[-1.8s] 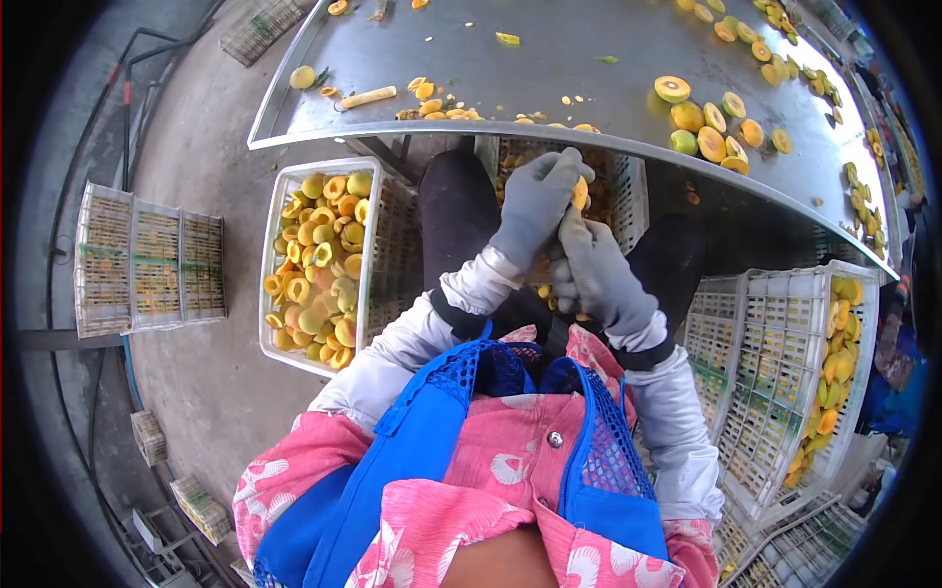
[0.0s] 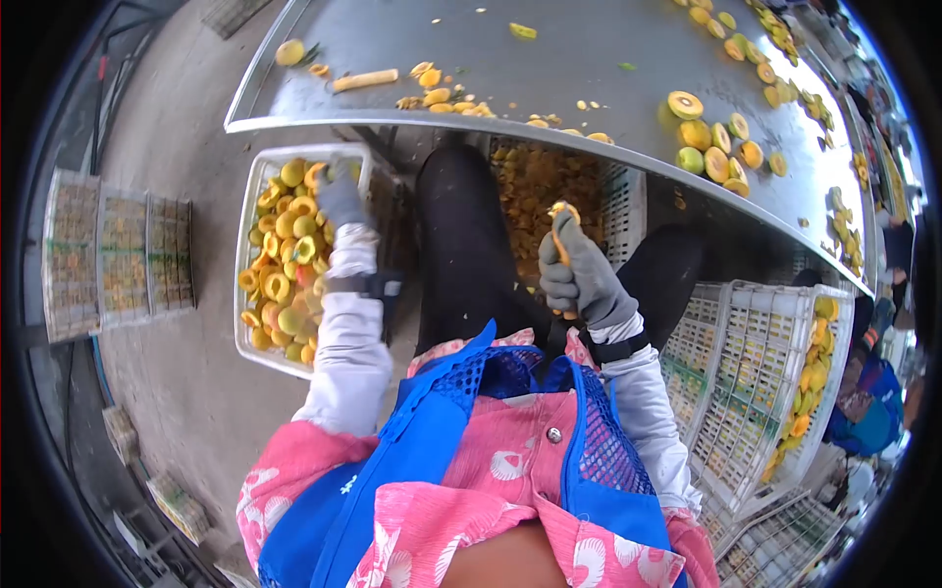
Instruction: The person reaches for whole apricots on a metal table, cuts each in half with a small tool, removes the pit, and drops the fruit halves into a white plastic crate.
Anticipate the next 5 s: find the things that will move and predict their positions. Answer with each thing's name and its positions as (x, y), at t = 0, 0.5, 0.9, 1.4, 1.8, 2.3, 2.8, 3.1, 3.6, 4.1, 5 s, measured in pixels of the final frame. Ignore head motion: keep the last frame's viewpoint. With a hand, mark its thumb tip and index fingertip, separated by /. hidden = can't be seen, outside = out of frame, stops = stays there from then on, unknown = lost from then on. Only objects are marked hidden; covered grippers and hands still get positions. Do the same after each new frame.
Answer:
wooden-handled pitting knife: (562, 247) (585, 219) (648, 255) (694, 235) (634, 220) (625, 227) (612, 236) (604, 237) (602, 258) (596, 265) (545, 226)
yellow apricot half: (684, 104) (684, 104) (698, 109) (679, 184) (626, 183) (640, 199) (620, 208) (613, 203) (603, 212) (602, 223) (461, 168)
left hand: (345, 158)/(329, 167) (567, 126)/(566, 123) (699, 114)/(711, 88) (693, 204)/(703, 169) (610, 140)/(649, 146) (636, 162)/(653, 173) (634, 161)/(644, 189) (614, 178)/(629, 179) (612, 188)/(607, 199) (611, 208)/(617, 224) (421, 150)/(457, 151)
right hand: (568, 210)/(553, 257) (575, 214)/(587, 224) (641, 253)/(632, 262) (727, 208)/(693, 199) (619, 222)/(621, 232) (602, 231)/(610, 234) (590, 241)/(600, 242) (587, 237)/(586, 243) (583, 250)/(584, 277) (582, 263)/(586, 281) (544, 214)/(544, 246)

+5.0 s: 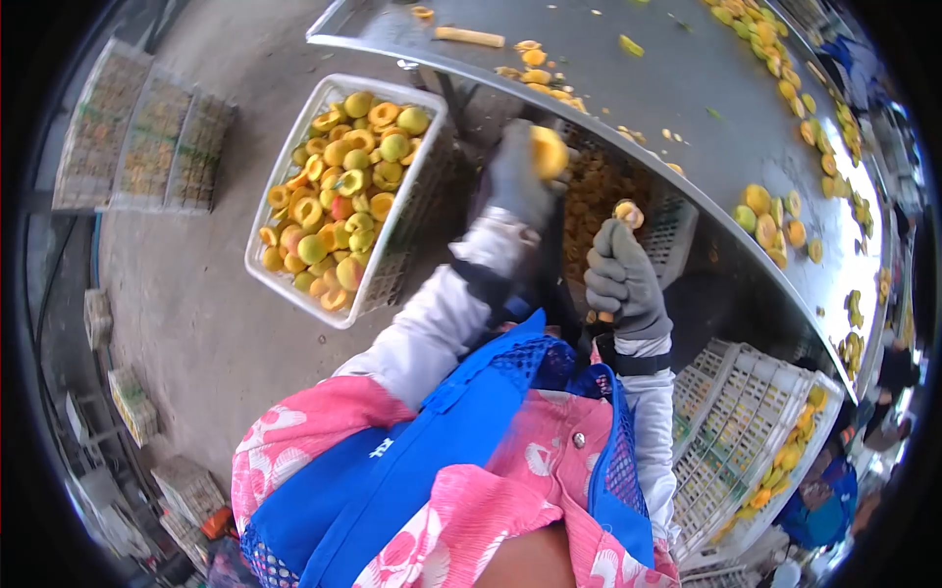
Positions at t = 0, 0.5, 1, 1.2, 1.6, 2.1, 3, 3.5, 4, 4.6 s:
wooden-handled pitting knife: (620, 232) (640, 251) (687, 303) (700, 309) (715, 274) (705, 256) (677, 279) (659, 298) (659, 286) (630, 266)
yellow-orange apricot half: (757, 198) (757, 198) (764, 202) (745, 194) (708, 155) (703, 216) (677, 251) (674, 233) (684, 247) (543, 153)
left hand: (518, 120)/(551, 133) (427, 99)/(420, 93) (751, 206)/(775, 207) (745, 208)/(761, 193) (732, 137)/(730, 153) (731, 198)/(734, 206) (723, 233)/(711, 263) (704, 225)/(692, 230) (709, 228)/(704, 251) (514, 115)/(533, 127)
right hand: (621, 221)/(613, 251) (626, 245)/(615, 262) (679, 300)/(659, 306) (701, 304)/(675, 307) (709, 270)/(692, 272) (693, 251)/(679, 255) (675, 272)/(638, 299) (676, 263)/(643, 299) (677, 263)/(661, 304) (647, 241)/(629, 271)

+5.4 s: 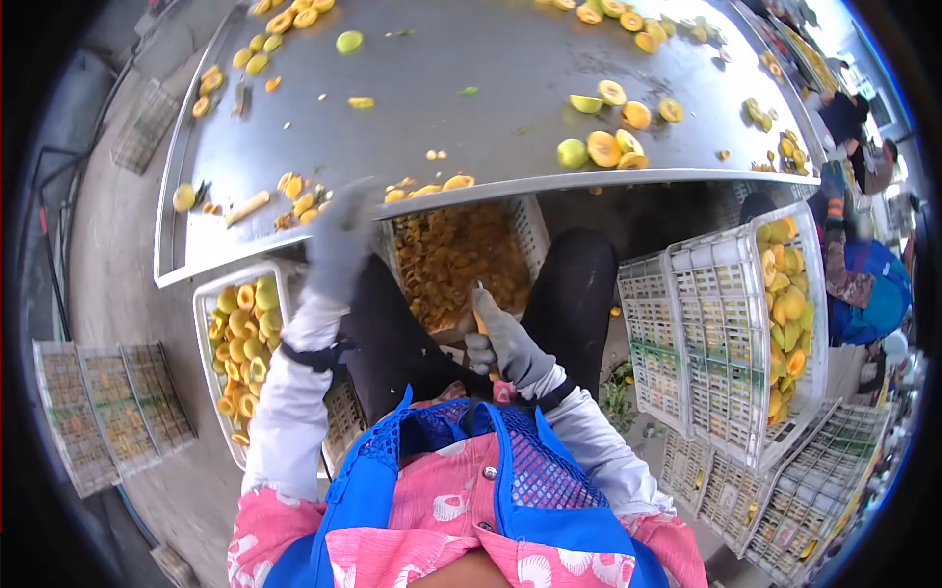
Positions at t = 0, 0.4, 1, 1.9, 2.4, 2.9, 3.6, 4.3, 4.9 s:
wooden-handled pitting knife: (481, 316) (566, 316) (559, 254) (460, 299) (437, 317) (466, 310) (444, 316) (568, 274) (595, 269)
orange apricot half: (602, 148) (611, 151) (549, 208) (456, 264) (445, 263) (298, 285) hidden hidden hidden
yellow-green apricot half: (586, 103) (586, 103) (586, 103) (586, 103) (586, 103) (586, 103) (586, 103) (590, 98) (495, 111)
pale yellow apricot half: (629, 143) (629, 143) (629, 143) (629, 143) (629, 143) (629, 143) (629, 143) (629, 143) (575, 139)
yellow apricot half: (611, 93) (611, 93) (611, 93) (611, 93) (611, 93) (611, 93) (611, 93) (605, 87) (560, 112)
orange apricot half: (636, 115) (636, 115) (636, 115) (636, 115) (636, 115) (636, 115) (636, 115) (647, 117) (585, 116)
orange apricot half: (631, 162) (631, 162) (631, 162) (631, 162) (631, 162) (631, 162) (631, 162) (631, 162) (571, 173)
yellow-green apricot half: (670, 110) (670, 110) (670, 110) (670, 110) (670, 110) (670, 110) (670, 110) (673, 109) (587, 92)
left hand: (375, 202)/(375, 186) (609, 157)/(594, 140) (549, 197)/(564, 192) (429, 245)/(456, 238) (425, 241)/(439, 252) (268, 276)/(293, 267) (228, 299)/(230, 293) (669, 131)/(672, 98) (600, 163)/(605, 122)
right hand: (482, 290)/(468, 330) (580, 294)/(547, 332) (550, 260)/(534, 268) (448, 294)/(447, 324) (436, 279)/(437, 333) (454, 308)/(467, 325) (432, 322)/(441, 329) (555, 273)/(546, 285) (584, 265)/(574, 279)

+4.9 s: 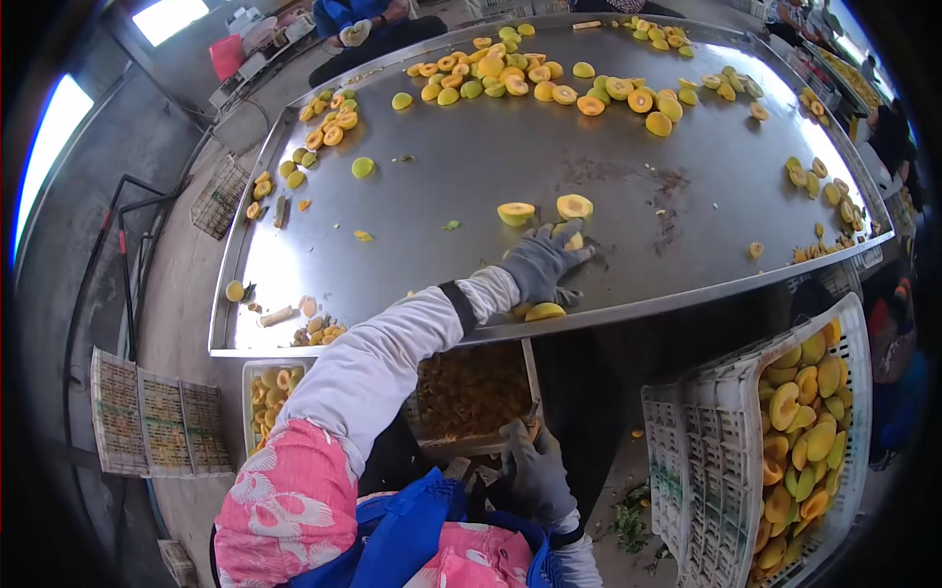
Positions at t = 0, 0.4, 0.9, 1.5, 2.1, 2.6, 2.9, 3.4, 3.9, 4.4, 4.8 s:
wooden-handled pitting knife: (531, 426) (499, 436) (441, 452) (399, 465) (393, 496) (374, 479) (373, 475) (441, 433) (430, 443) (446, 432) (477, 424)
pale yellow apricot half: (529, 283) (469, 293) (405, 441) (378, 450) (376, 448) (374, 446) (389, 437) (334, 415) hidden hidden hidden
yellow apricot half: (533, 244) (495, 271) (443, 309) stops
orange apricot half: (573, 240) (521, 259) (447, 286) stops
orange apricot half: (545, 312) (483, 304) stops
left hand: (577, 299)/(589, 247) (475, 306)/(480, 282) (381, 413)/(409, 396) (346, 409)/(388, 428) (393, 420)/(410, 433) (369, 420)/(384, 441) (385, 406)/(405, 433) (308, 391)/(335, 395) (311, 436)/(302, 425) (374, 338)/(378, 321) (455, 311)/(446, 284)
right hand: (516, 423)/(508, 434) (483, 436)/(477, 442) (429, 449)/(427, 453) (382, 471)/(400, 470) (384, 470)/(384, 494) (373, 458)/(369, 485) (375, 451)/(372, 481) (429, 418)/(438, 440) (419, 429)/(428, 447) (444, 431)/(439, 442) (467, 424)/(461, 435)

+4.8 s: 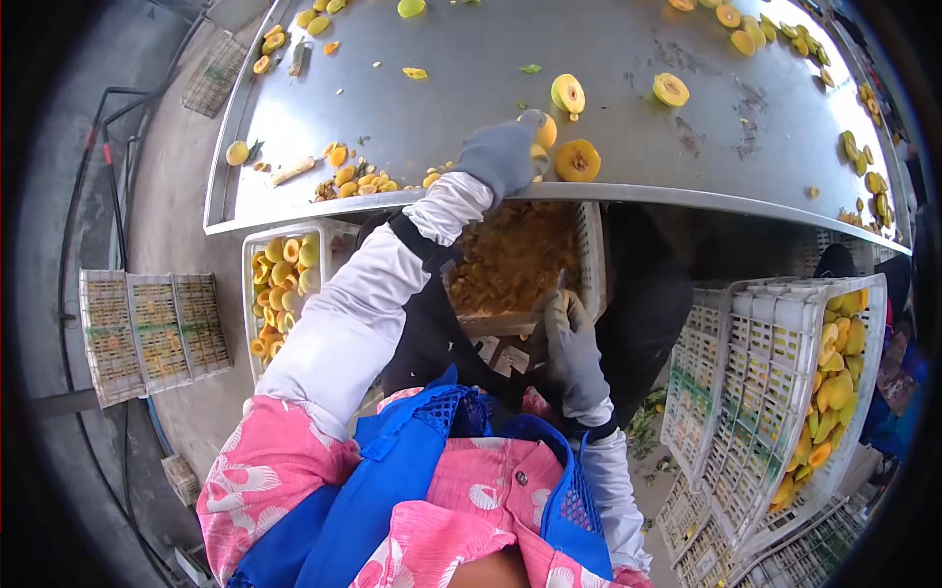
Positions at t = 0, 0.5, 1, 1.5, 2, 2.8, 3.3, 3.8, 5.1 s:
wooden-handled pitting knife: (564, 298) (488, 329) (472, 303) (454, 326) (449, 335) (442, 367) (452, 359) (468, 315) (549, 281)
yellow apricot half: (536, 156) (495, 239) (442, 279) (438, 297) (455, 298) (458, 300) (473, 301) (357, 268) hidden
left hand: (544, 161)/(535, 129) (490, 250)/(476, 177) (381, 257)/(452, 236) (391, 259)/(445, 245) (435, 256)/(467, 274) (440, 262)/(469, 295) (467, 266)/(488, 297) (324, 254)/(346, 256) (535, 130)/(525, 119)
right hand: (554, 297)/(541, 311) (514, 253)/(488, 254) (456, 311)/(465, 310) (435, 331)/(443, 325) (424, 333)/(430, 346) (432, 321)/(434, 370) (441, 320)/(442, 361) (472, 287)/(463, 322) (545, 284)/(532, 307)

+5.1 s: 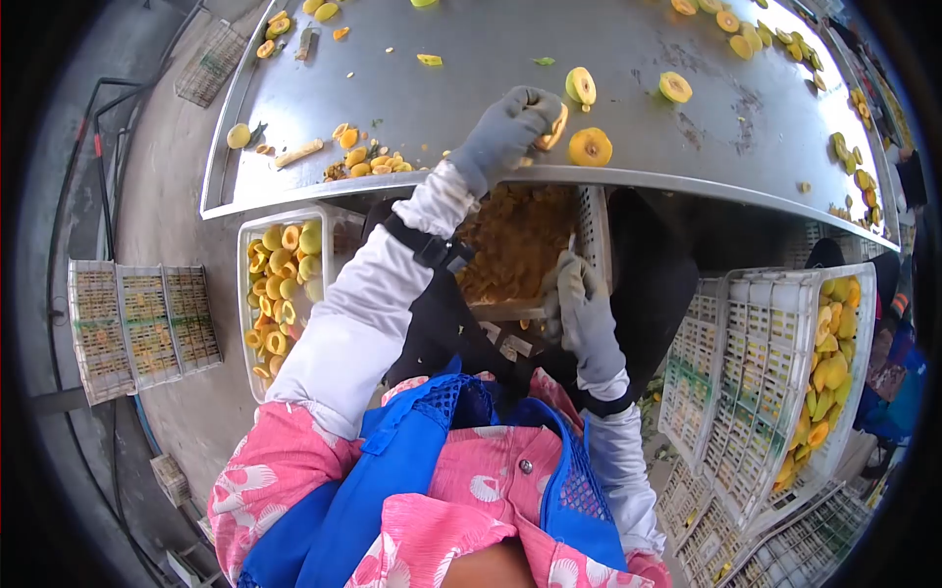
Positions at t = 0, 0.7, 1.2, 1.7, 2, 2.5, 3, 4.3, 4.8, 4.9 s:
wooden-handled pitting knife: (570, 259) (535, 279) (502, 338) (516, 327) (497, 301) (511, 312) (503, 249) (508, 279) (497, 296) (486, 299)
orange apricot half: (552, 126) (520, 243) (515, 258) (552, 269) (527, 240) hidden hidden hidden hidden hidden
orange apricot half: (590, 147) (590, 147) (590, 147) (590, 147) (590, 147) (590, 147) (590, 147) (492, 251) (490, 266) (491, 268)
left hand: (557, 116)/(545, 106) (485, 218)/(534, 228) (503, 239)/(531, 242) (543, 257)/(535, 261) (505, 215)/(529, 235) (250, 271)/(240, 272) (243, 260)/(246, 253) (467, 224)/(509, 224) (465, 241)/(502, 245) (467, 241)/(502, 250)
right hand: (566, 261)/(552, 284) (512, 289)/(518, 292) (500, 303)/(484, 342) (527, 291)/(510, 346) (512, 274)/(497, 322) (511, 279)/(508, 307) (504, 259)/(492, 270) (491, 282)/(485, 295) (482, 292)/(476, 304) (483, 292)/(471, 324)

